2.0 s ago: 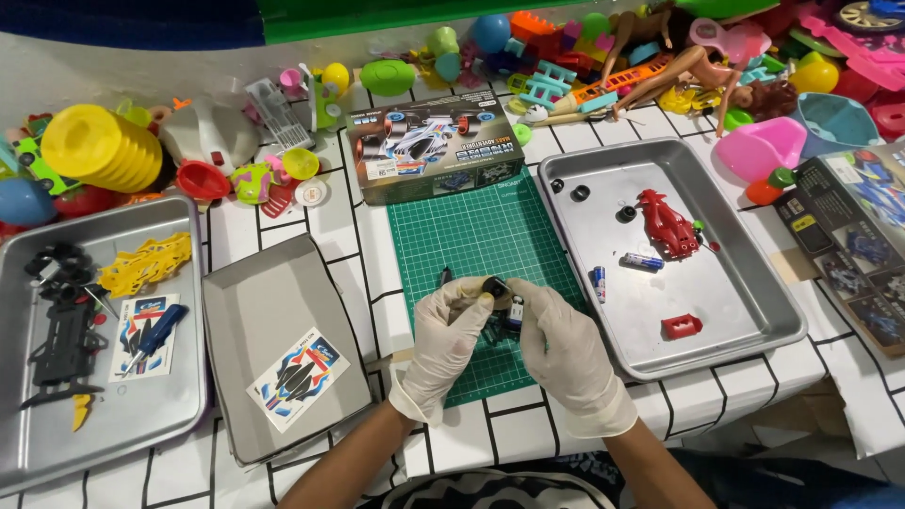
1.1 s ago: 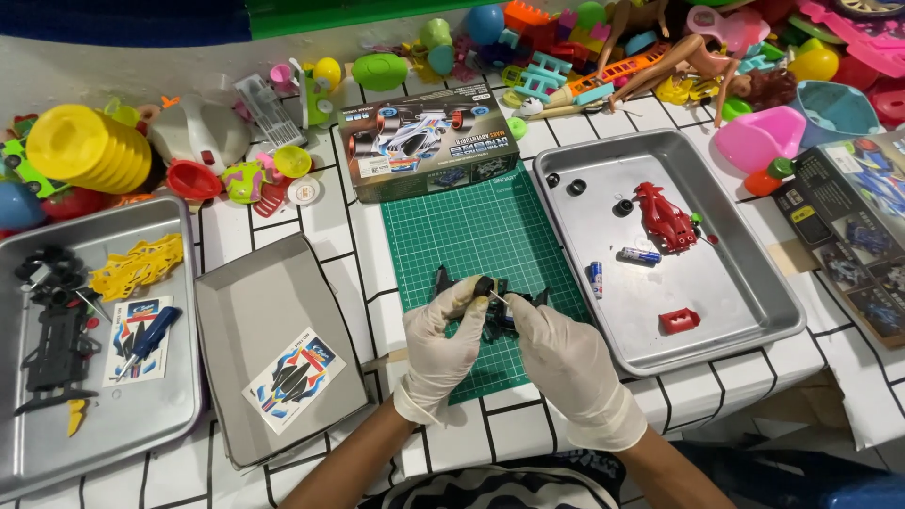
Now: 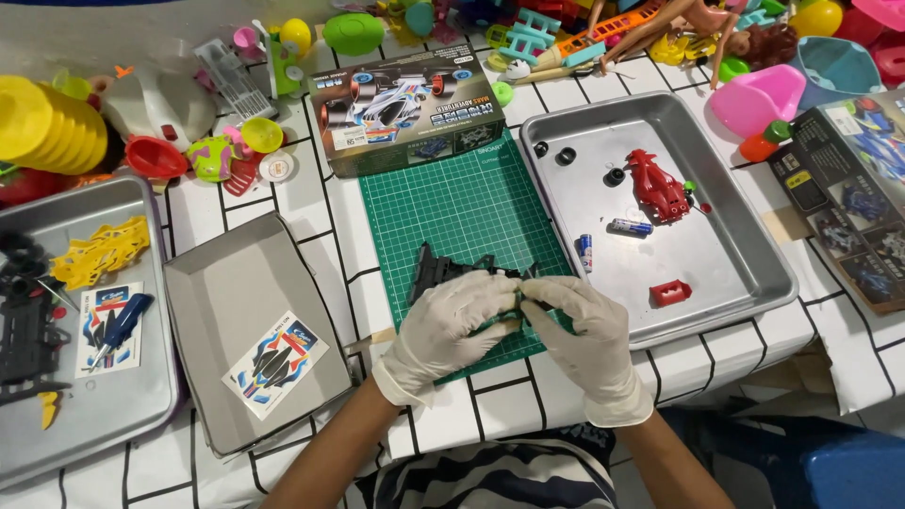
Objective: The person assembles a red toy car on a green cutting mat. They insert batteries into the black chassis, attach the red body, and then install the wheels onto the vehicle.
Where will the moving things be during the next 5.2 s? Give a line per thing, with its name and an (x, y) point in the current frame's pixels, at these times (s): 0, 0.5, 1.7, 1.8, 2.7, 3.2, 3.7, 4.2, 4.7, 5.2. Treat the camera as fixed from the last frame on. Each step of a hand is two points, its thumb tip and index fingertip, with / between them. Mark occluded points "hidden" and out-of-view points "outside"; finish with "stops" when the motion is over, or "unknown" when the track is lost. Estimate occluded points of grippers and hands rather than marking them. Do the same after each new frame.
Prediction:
black toy car chassis: (467, 277) (480, 284) (483, 277) (483, 276) (496, 281) (494, 275) (498, 279) (496, 281) (491, 289) (487, 280)
black wheel with metal axle: (500, 319) (520, 361) hidden hidden (510, 321) stops
small green gear: (690, 185) (690, 185) (690, 185) (690, 185) (690, 185) (619, 206) (541, 229) (508, 240) hidden hidden
blue and white battery: (629, 228) (629, 228) (629, 228) (629, 228) (643, 233) (659, 226) stops
blue and white battery: (584, 253) (584, 253) (584, 253) (584, 253) (584, 253) (584, 253) (584, 253) (584, 253) (646, 251) (654, 262)
left hand: (522, 321)/(516, 293) (497, 319)/(478, 255) (497, 314)/(473, 252) (496, 313)/(472, 252) (518, 340)/(497, 260) (521, 345)/(511, 276) (517, 336)/(504, 285) (516, 332)/(492, 293) (516, 337)/(497, 310) (499, 309)/(484, 261)
right hand: (523, 307)/(526, 285) (522, 366)/(514, 342) (506, 328)/(505, 312) (507, 326)/(505, 307) (665, 230)/(651, 211) (710, 186)/(702, 192) (543, 225)/(537, 223) (518, 238)/(504, 230) (510, 259)/(501, 252) (503, 264)/(515, 267)

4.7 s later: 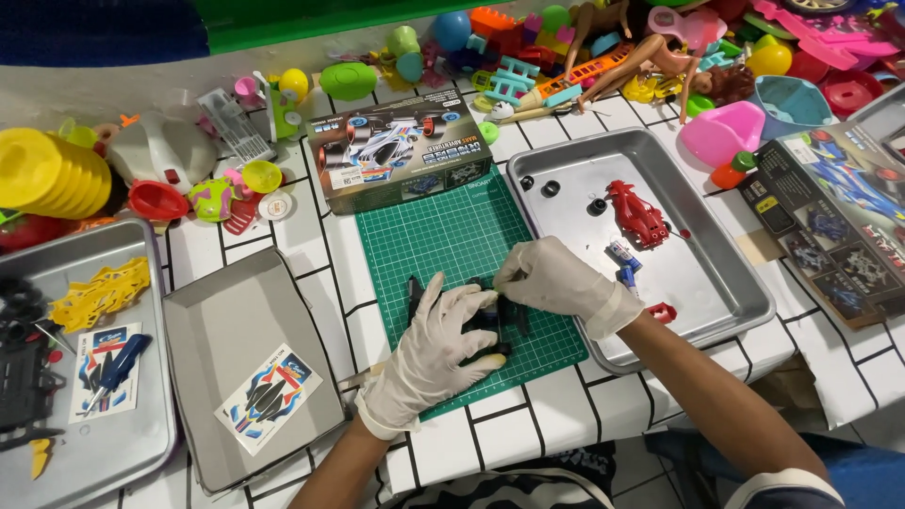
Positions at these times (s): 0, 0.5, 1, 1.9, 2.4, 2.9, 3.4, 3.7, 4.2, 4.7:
left hand: (510, 363)/(490, 337) (492, 336)/(476, 289) (493, 337)/(474, 289) (502, 281)/(499, 290) (502, 285)/(499, 294) (501, 286)/(498, 294) (504, 288)/(499, 294) (500, 283)/(489, 295) (502, 352)/(501, 282) (503, 353)/(498, 285)
right hand: (500, 287)/(492, 281) (494, 292)/(506, 295) (494, 288)/(504, 292) (502, 349)/(502, 336) (509, 344)/(507, 328) (509, 341)/(506, 326) (515, 341)/(507, 326) (514, 342)/(511, 325) (518, 344)/(521, 331) (514, 344)/(518, 335)

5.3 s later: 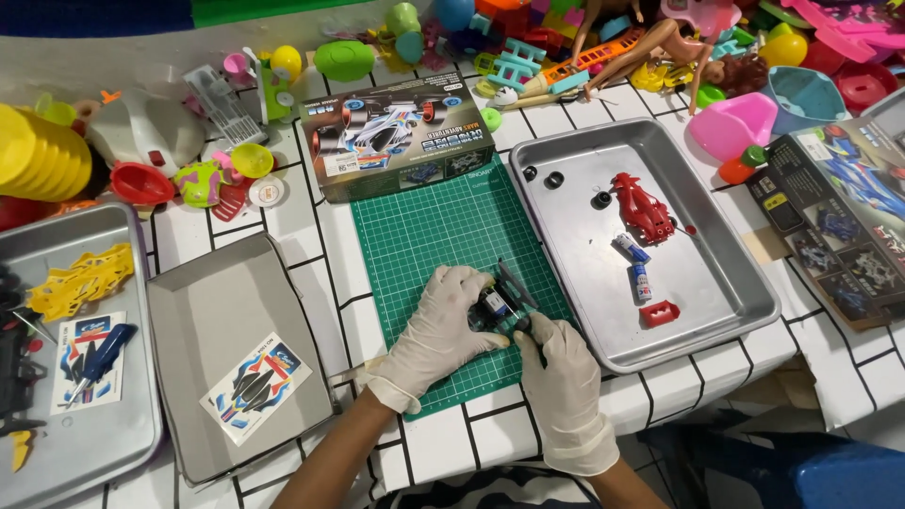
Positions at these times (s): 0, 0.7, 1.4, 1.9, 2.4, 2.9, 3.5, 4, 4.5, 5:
black toy wheel: (601, 199) (601, 199) (598, 189) (514, 269) (515, 271) (515, 268) (517, 270) (513, 275) (495, 276) (498, 275)
left hand: (511, 347)/(491, 277) (516, 357)/(484, 264) (515, 343)/(496, 266) (519, 338)/(495, 266) (508, 341)/(491, 269) (508, 342)/(488, 275) (511, 343)/(489, 272) (508, 344)/(486, 279) (492, 343)/(477, 277) (498, 343)/(484, 274)
right hand: (524, 333)/(533, 318) (582, 289)/(584, 283) (593, 207)/(598, 175) (517, 276)/(509, 257) (516, 280)/(509, 263) (516, 277)/(512, 262) (516, 278)/(514, 262) (517, 282)/(510, 266) (498, 343)/(485, 253) (502, 337)/(483, 256)

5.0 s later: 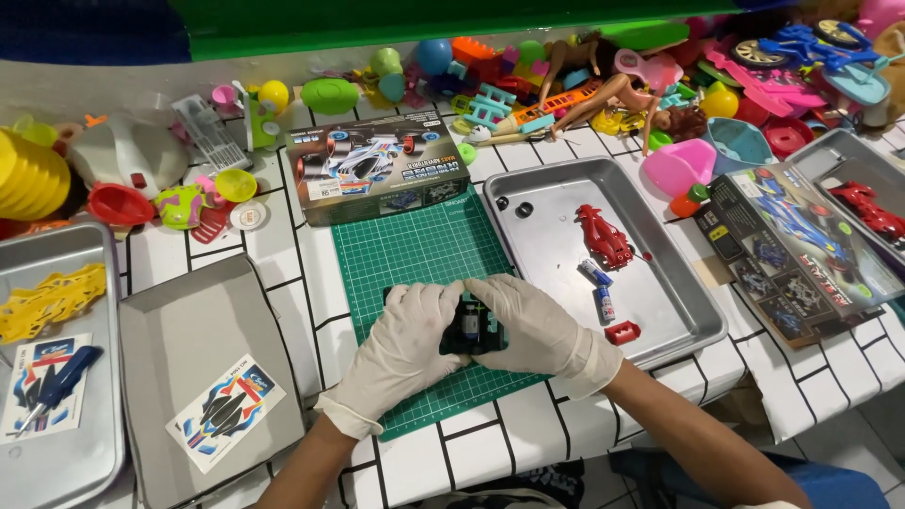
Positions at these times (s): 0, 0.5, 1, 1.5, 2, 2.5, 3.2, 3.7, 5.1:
black toy car chassis: (462, 324) (455, 324) (453, 322) (455, 323) (441, 328) stops
red toy car body: (605, 239) (605, 239) (605, 239) (605, 239) (577, 225) (533, 247) (444, 301) (435, 312) (438, 341)
red toy car spoiler: (621, 332) (621, 332) (621, 332) (647, 316) hidden hidden (489, 286) (484, 308) (494, 315)
left hand: (470, 363)/(457, 296) (472, 373)/(441, 288) (474, 371)/(439, 284) (472, 346)/(436, 266) (482, 376)/(462, 290) (511, 324)/(479, 282) (467, 309)/(456, 287) (459, 326)/(444, 291) (469, 343)/(463, 308)
right hand: (474, 357)/(456, 279) (640, 255)/(637, 234) (633, 260)/(629, 248) (647, 322)/(652, 319) (576, 253)/(583, 242) (544, 242)/(548, 230) (489, 319)/(493, 275) (495, 320)/(490, 303) (497, 325)/(490, 316)

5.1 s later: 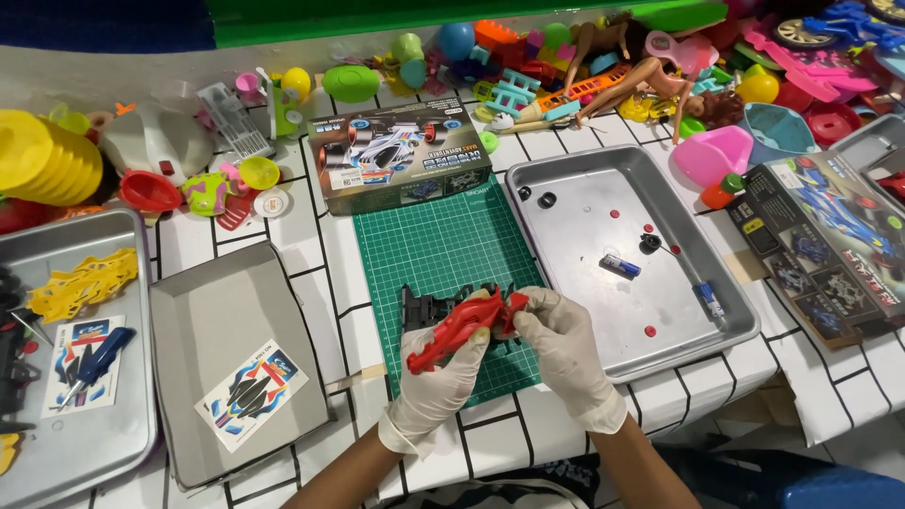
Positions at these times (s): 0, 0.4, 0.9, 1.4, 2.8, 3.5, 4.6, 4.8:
red toy car body: (457, 329) (469, 351) (471, 334) (621, 282) (633, 298) (624, 283) (511, 315) (517, 320)
red toy car spoiler: (515, 305) (517, 315) (521, 307) (663, 282) (656, 299) (658, 298) hidden hidden
small red plastic clip: hidden hidden hidden (532, 285) (492, 306) (482, 302) stops
left hand: (488, 333)/(483, 297) (498, 352)/(482, 314) (499, 335)/(496, 320) (531, 373)/(494, 280) (493, 311)/(488, 291) (478, 305)/(478, 293) (485, 323)/(483, 304) (477, 315)/(480, 295)
right hand: (517, 315)/(510, 306) (515, 319)/(514, 311) (522, 315)/(519, 306) (665, 284)/(669, 282) (532, 311)/(513, 281) (619, 313)/(620, 264) (520, 338)/(523, 297) (525, 342)/(529, 302)

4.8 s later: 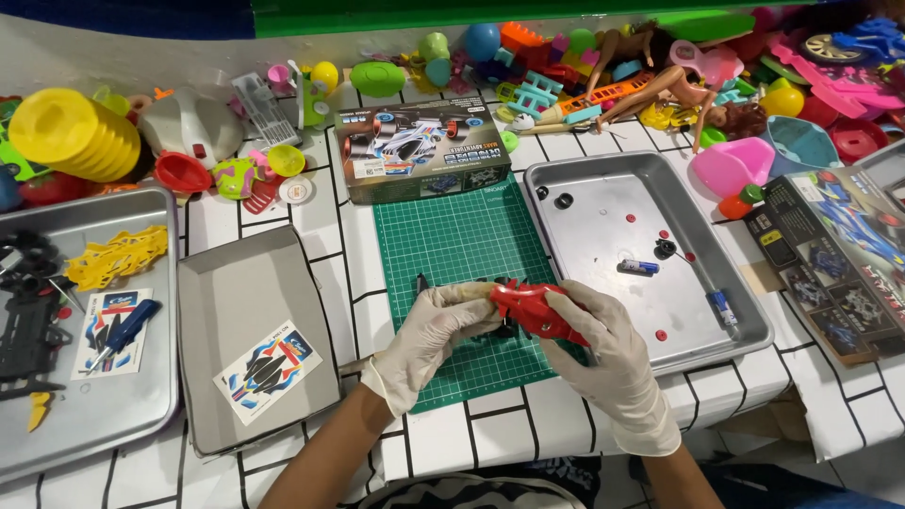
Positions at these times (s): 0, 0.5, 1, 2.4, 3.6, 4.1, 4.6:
red toy car body: (537, 312) (552, 333) (561, 344) (565, 352) (565, 349) (566, 340) (572, 330)
red toy car spoiler: hidden (601, 329) (615, 346) (622, 360) (620, 351) (621, 344) (625, 341)
small red plastic clip: (495, 296) (501, 335) (508, 332) (514, 342) (510, 343) (514, 326) hidden
left hand: (496, 307)/(500, 288) (496, 344)/(509, 327) (506, 341)/(511, 321) (507, 339)/(524, 330) (503, 341)/(512, 334) (511, 331)/(515, 313) (518, 330)/(525, 303)
right hand: (542, 337)/(549, 296) (564, 350)/(567, 322) (572, 366)/(574, 333) (571, 375)/(576, 344) (574, 371)/(576, 341) (575, 362)/(577, 332) (572, 358)/(581, 323)

